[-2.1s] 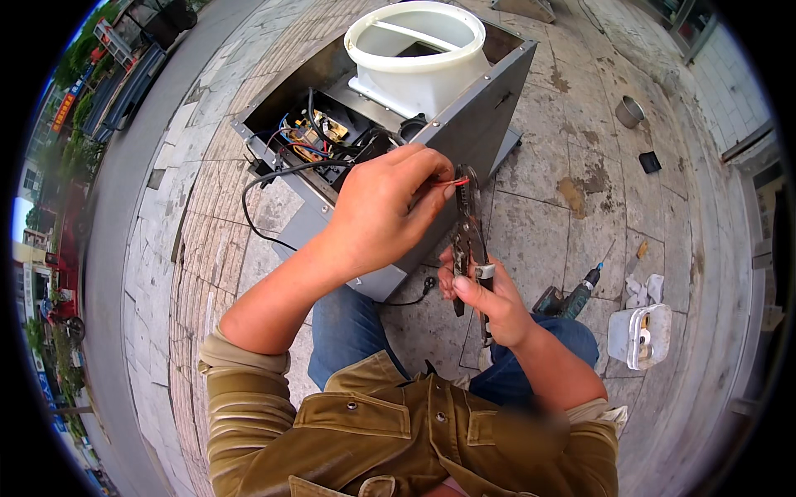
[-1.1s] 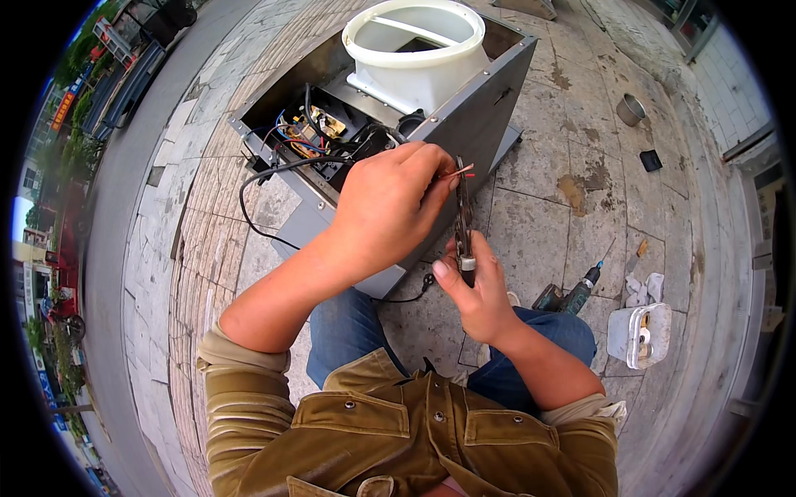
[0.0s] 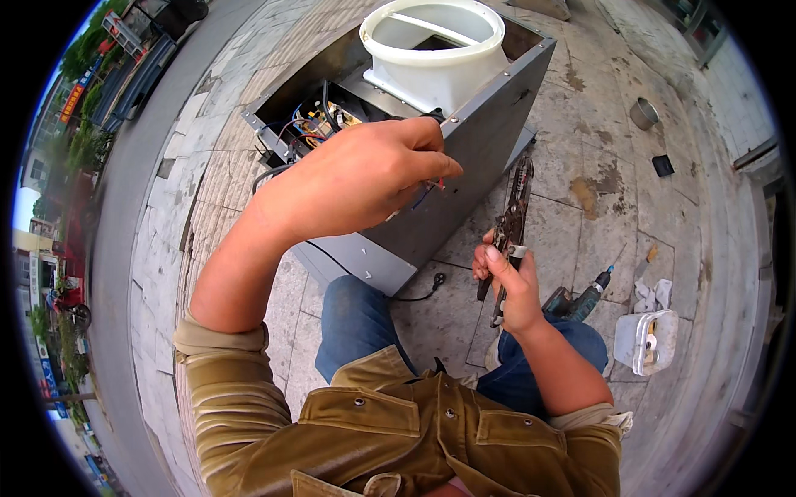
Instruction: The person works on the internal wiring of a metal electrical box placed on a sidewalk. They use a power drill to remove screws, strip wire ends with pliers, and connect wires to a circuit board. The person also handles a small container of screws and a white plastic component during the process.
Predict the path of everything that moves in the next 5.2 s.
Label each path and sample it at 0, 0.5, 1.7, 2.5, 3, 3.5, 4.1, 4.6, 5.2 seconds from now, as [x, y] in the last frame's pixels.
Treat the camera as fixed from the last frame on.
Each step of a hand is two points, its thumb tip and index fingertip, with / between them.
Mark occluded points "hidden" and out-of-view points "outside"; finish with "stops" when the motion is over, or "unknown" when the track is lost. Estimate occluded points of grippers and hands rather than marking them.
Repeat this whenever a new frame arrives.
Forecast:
wire stripper pliers: [510, 234] [488, 239] [476, 237] [528, 223] [495, 235] [505, 226] [477, 225] [486, 235] [477, 236]
bundle of colored wires: [429, 188] [458, 172] [461, 182] [448, 159] [397, 200] [419, 160] [378, 171] [435, 172] [467, 196]
left hand: [412, 185]/[445, 173] [450, 180]/[450, 168] [451, 182]/[458, 173] [457, 184]/[439, 160] [386, 185]/[400, 175] [451, 231]/[456, 210] [383, 196]/[393, 176] [402, 180]/[407, 167] [436, 205]/[453, 189]
right hand: [488, 248]/[485, 238] [470, 265]/[463, 249] [454, 260]/[450, 260] [502, 224]/[496, 232] [484, 236]/[471, 240] [497, 245]/[480, 219] [463, 266]/[451, 220] [464, 270]/[452, 227] [455, 258]/[446, 230]

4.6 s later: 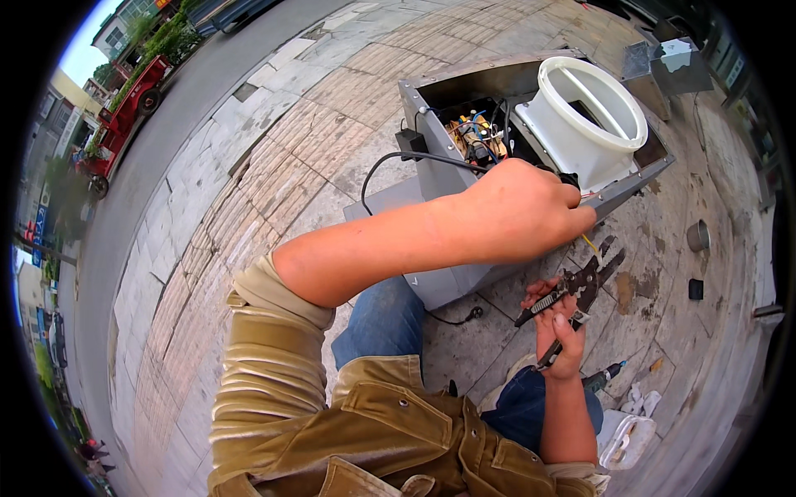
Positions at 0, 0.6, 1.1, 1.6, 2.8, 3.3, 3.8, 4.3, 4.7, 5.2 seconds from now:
wire stripper pliers: [577, 296] [567, 294] [571, 295] [570, 297] [565, 293] [584, 296] [571, 295] [587, 287] [632, 261] [627, 290]
black capacitor with wire leads: [410, 143] [410, 143] [410, 143] [410, 143] [410, 143] [410, 143] [410, 143] [425, 134] [431, 101] [405, 114]
bundle of colored wires: [585, 236] [584, 261] [584, 265] [582, 248] [580, 250] [537, 217] stops
left hand: [547, 227]/[559, 219] [557, 258]/[579, 251] [561, 261]/[579, 254] [566, 248]/[581, 242] [573, 263]/[577, 245] [573, 273]/[604, 211] [395, 133]/[398, 128] [449, 124]/[443, 115] [444, 70]/[448, 73] [417, 79]/[423, 83]
right hand: [553, 318]/[548, 278] [550, 306]/[542, 279] [557, 301]/[545, 293] [556, 310]/[543, 289] [535, 309]/[544, 308] [589, 290]/[570, 291] [580, 286]/[557, 288] [576, 305]/[564, 273] [617, 299]/[602, 243] [605, 299]/[612, 274]

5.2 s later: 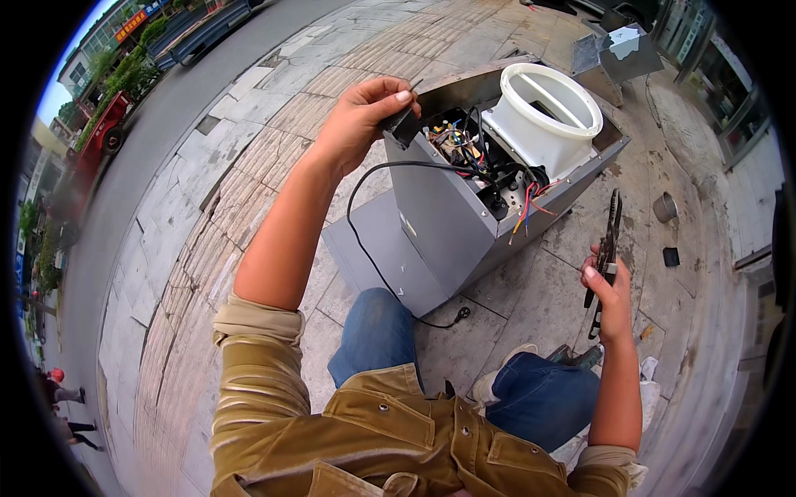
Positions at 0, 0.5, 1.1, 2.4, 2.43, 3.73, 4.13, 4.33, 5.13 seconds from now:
wire stripper pliers: [607, 258] [445, 181] [384, 147] [379, 153] [378, 153] [467, 331] [481, 324] [463, 298] [458, 307]
black capacitor with wire leads: [400, 125] [357, 101] [362, 111] [349, 131] [348, 131] [382, 329] [375, 301] [360, 270] [413, 288]
left hand: [405, 94]/[410, 97] [365, 69]/[368, 72] [390, 88]/[387, 91] [369, 98]/[373, 106] [369, 98]/[373, 104] [409, 325]/[405, 328] [398, 281]/[402, 285] [389, 262]/[391, 262] [431, 279]/[426, 278]
right hand: [589, 269]/[591, 249] [440, 161]/[413, 195] [400, 121]/[364, 142] [391, 130]/[362, 144] [391, 130]/[363, 145] [475, 349]/[453, 334] [484, 341]/[462, 322] [457, 331]/[444, 300] [453, 337]/[440, 318]

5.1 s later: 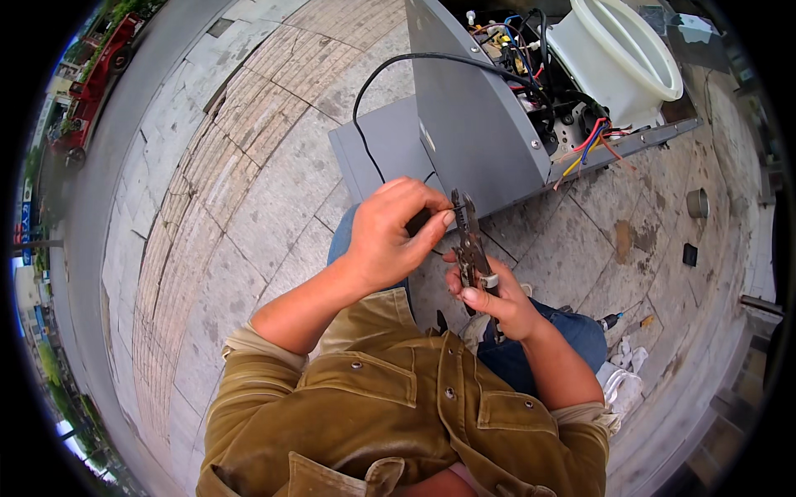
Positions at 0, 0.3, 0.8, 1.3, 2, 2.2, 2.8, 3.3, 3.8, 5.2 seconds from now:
black capacitor with wire leads: [419, 222] [424, 222] [433, 215] [422, 214] [373, 210] [397, 223] [414, 226] [418, 230] [423, 244] [426, 255]
left hand: [445, 214]/[439, 212] [447, 216]/[443, 214] [454, 211]/[450, 202] [454, 224]/[438, 212] [409, 217]/[401, 223] [386, 198]/[393, 205] [430, 227]/[441, 214] [431, 235]/[450, 215] [439, 237]/[457, 227] [445, 226]/[442, 228]
right hand: [459, 293]/[448, 263] [453, 292]/[458, 263] [452, 271]/[469, 250] [456, 271]/[476, 248] [467, 283]/[470, 272] [467, 289]/[456, 271] [469, 283]/[456, 258] [465, 284]/[452, 263] [461, 289]/[451, 265] [457, 298]/[458, 276]

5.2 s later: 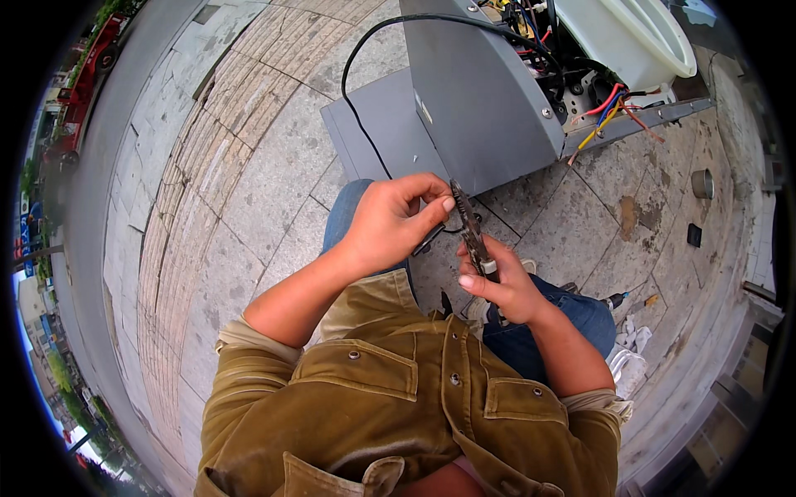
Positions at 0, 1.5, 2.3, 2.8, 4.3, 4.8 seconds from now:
wire stripper pliers: [474, 236] [531, 279] [433, 197] [465, 216] stops
black capacitor with wire leads: [425, 236] [390, 245] [395, 218] [428, 236] [559, 250] [561, 304]
left hand: [446, 205]/[442, 206] [424, 222]/[416, 224] [400, 186]/[398, 192] [437, 204]/[437, 202] [557, 247]/[566, 240] [529, 263]/[545, 248]
right hand: [460, 283]/[461, 257] [512, 283]/[510, 278] [420, 207]/[450, 204] [474, 275]/[483, 242] [634, 212]/[647, 184] [544, 274]/[552, 233]

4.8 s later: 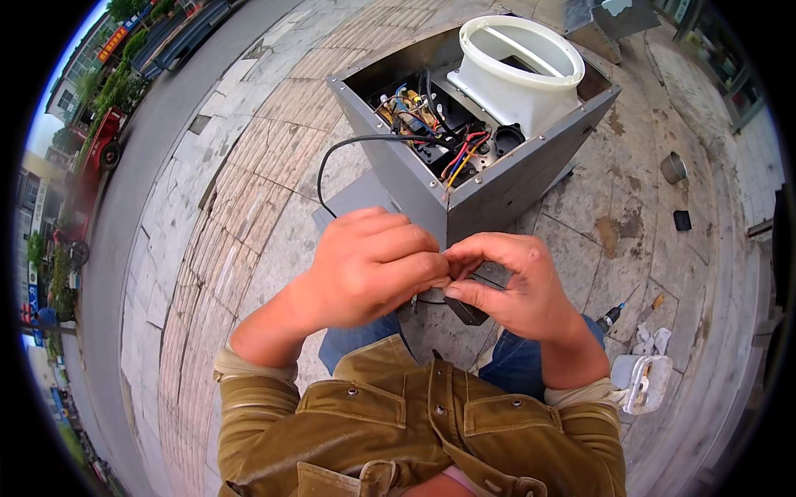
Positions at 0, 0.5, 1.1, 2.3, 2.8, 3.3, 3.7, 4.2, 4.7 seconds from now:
black capacitor with wire leads: [469, 306] [480, 297] [472, 278] hidden [453, 301] [487, 269] [496, 259] [513, 240] [520, 218]
bundle of colored wires: [461, 158] [461, 158] [461, 158] [461, 158] [461, 158] [461, 158] [461, 158] [480, 160] [491, 152]
left hand: [434, 283]/[437, 270] [438, 281]/[446, 270] [434, 274]/[442, 263] [435, 278]/[456, 265] [440, 280]/[448, 266] [431, 264]/[439, 253] [438, 219]/[439, 198] [455, 198]/[467, 185] [464, 174]/[478, 171]
right hand: [449, 289]/[445, 260] [465, 288]/[463, 277] [464, 274]/[474, 261] [460, 285]/[459, 275] [459, 288]/[459, 271] [462, 270]/[472, 261] [480, 249]/[493, 241] [499, 206]/[510, 195] [522, 187]/[522, 182]

